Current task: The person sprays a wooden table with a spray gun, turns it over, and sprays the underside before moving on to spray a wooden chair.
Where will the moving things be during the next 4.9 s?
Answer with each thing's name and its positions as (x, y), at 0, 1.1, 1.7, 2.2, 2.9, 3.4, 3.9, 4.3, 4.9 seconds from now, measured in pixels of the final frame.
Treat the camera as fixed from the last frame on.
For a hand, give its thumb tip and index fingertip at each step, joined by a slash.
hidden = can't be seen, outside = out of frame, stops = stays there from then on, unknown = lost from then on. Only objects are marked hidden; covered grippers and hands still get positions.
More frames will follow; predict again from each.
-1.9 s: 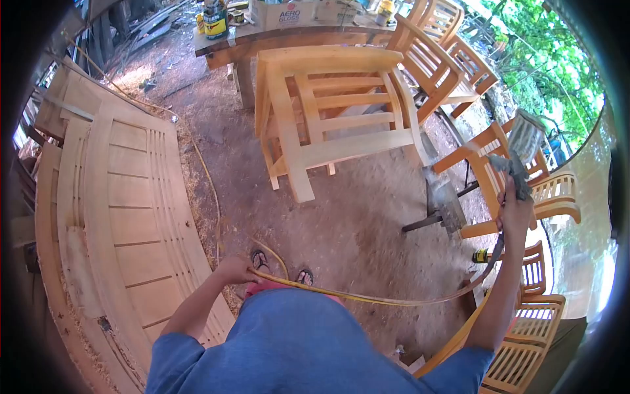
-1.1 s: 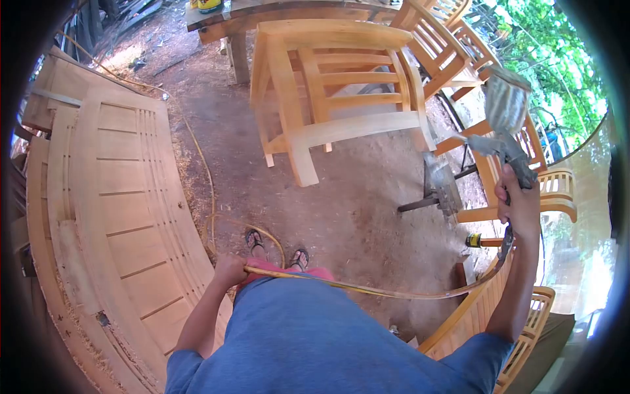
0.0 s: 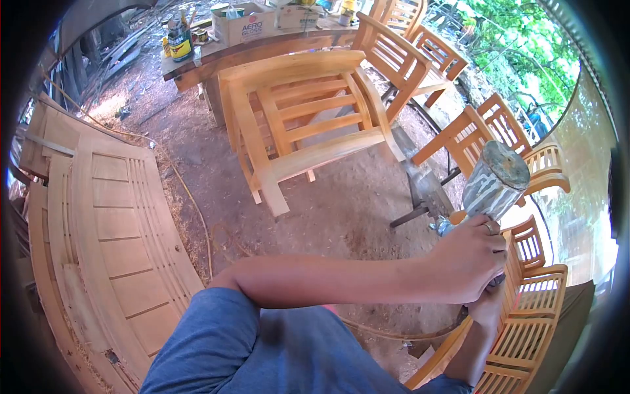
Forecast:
metal spray gun with paint cup: (485, 202) (436, 177) (462, 183) (444, 232) (456, 208) (411, 189) (407, 153) (398, 177) (461, 110)
long yellow air hose: (369, 331) (310, 310) (311, 307) (271, 300) (273, 297) (314, 300) (338, 306) (343, 305) (345, 294)
left hand: (490, 277)/(494, 267) (241, 302)/(238, 299) (238, 302)/(237, 301) (201, 287)/(197, 292) (207, 283)/(206, 283) (263, 303)/(260, 302) (297, 325)/(293, 328) (312, 322)/(308, 324) (303, 318)/(298, 322)
right hand: (477, 272)/(482, 254) (444, 218)/(444, 231) (456, 213)/(454, 229) (421, 256)/(417, 260) (439, 229)/(437, 234) (421, 218)/(423, 223) (423, 190)/(420, 188) (425, 209)/(418, 197) (468, 139)/(458, 140)

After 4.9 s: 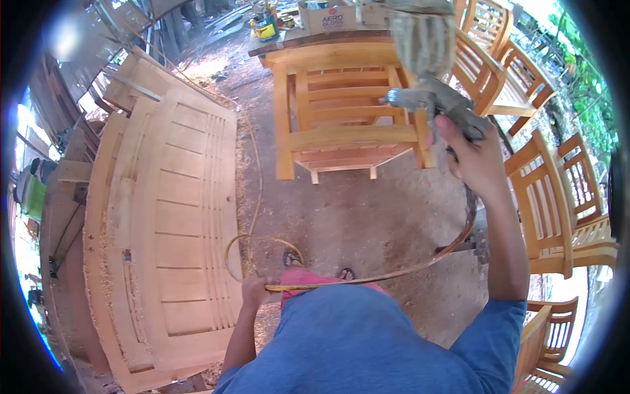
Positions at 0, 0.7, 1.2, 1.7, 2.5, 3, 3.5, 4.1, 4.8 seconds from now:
metal spray gun with paint cup: (431, 79) (513, 136) (509, 61) (503, 86) (504, 91) (481, 24) (422, 41) outside outside
long yellow air hose: (325, 284) (404, 268) (438, 230) (476, 217) (493, 217) (492, 190) (483, 156) (465, 110) (466, 94)
left hand: (274, 283)/(269, 285) (356, 258)/(352, 258) (401, 230)/(394, 234) (451, 228)/(446, 233) (462, 226)/(465, 237) (467, 199)/(470, 215) (463, 177)/(471, 183) (470, 137)/(480, 139) (468, 113)/(477, 114)
right hand: (439, 117)/(437, 123) (523, 166)/(523, 172) (519, 84)/(524, 95) (524, 106)/(520, 105) (519, 104)/(518, 106) (497, 41)/(491, 40) (448, 41)/(436, 35) outside outside

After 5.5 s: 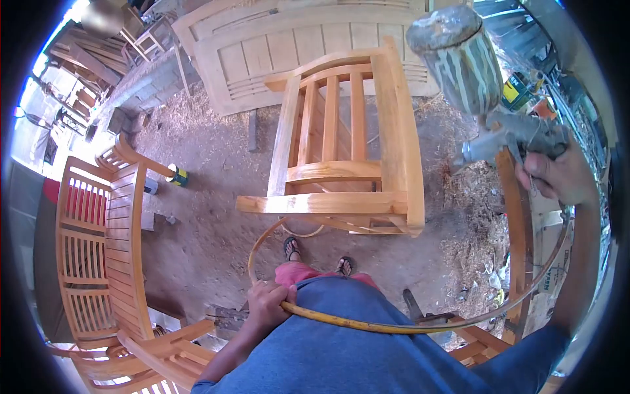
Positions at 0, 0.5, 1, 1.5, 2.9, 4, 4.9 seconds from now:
metal spray gun with paint cup: (484, 113) (507, 27) (541, 101) hidden (142, 262) (208, 136) (208, 194)
long yellow air hose: (340, 321) (333, 303) (327, 310) (289, 293) (171, 215) (200, 128) (262, 135)
left hand: (294, 289)/(282, 302) (283, 291)/(274, 304) (286, 286)/(277, 296) (262, 269)/(254, 276) (164, 186)/(160, 187) (206, 97)/(203, 97) (266, 102)/(266, 101)
right hand: (523, 150)/(524, 150) (503, 39)/(517, 64) (559, 152)/(556, 138) (553, 282)/(559, 270) (137, 268)/(169, 272) (190, 138)/(195, 139) (211, 179)/(220, 185)

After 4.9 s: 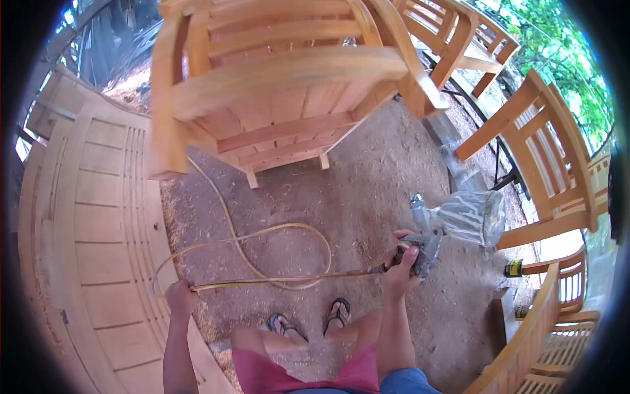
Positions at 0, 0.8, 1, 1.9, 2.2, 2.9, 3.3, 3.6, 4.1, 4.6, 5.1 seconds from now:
metal spray gun with paint cup: (443, 225) (404, 223) (410, 230) (363, 220) (330, 216) (318, 217) (356, 217) (342, 212) (298, 202) (292, 200) (288, 207)
long yellow air hose: (251, 282) (273, 236) (270, 235) (254, 261) (244, 260) (248, 258) (250, 256) (261, 270) (260, 284) (257, 283) (261, 287)
left hand: (193, 287)/(190, 288) (231, 278)/(229, 285) (231, 279)/(229, 284) (234, 297)/(230, 296) (229, 302)/(226, 299) (230, 297)/(229, 296) (231, 295)/(231, 296) (234, 295)/(234, 294) (235, 299)/(233, 299) stops
right hand: (416, 247)/(405, 240) (381, 232)/(379, 218) (387, 235)/(385, 221) (346, 240)/(342, 221) (310, 240)/(305, 218) (304, 245)/(298, 216) (333, 233)/(327, 221) (329, 228)/(326, 223) (294, 217)/(295, 219) (287, 215)/(289, 213) (287, 223)/(289, 218)

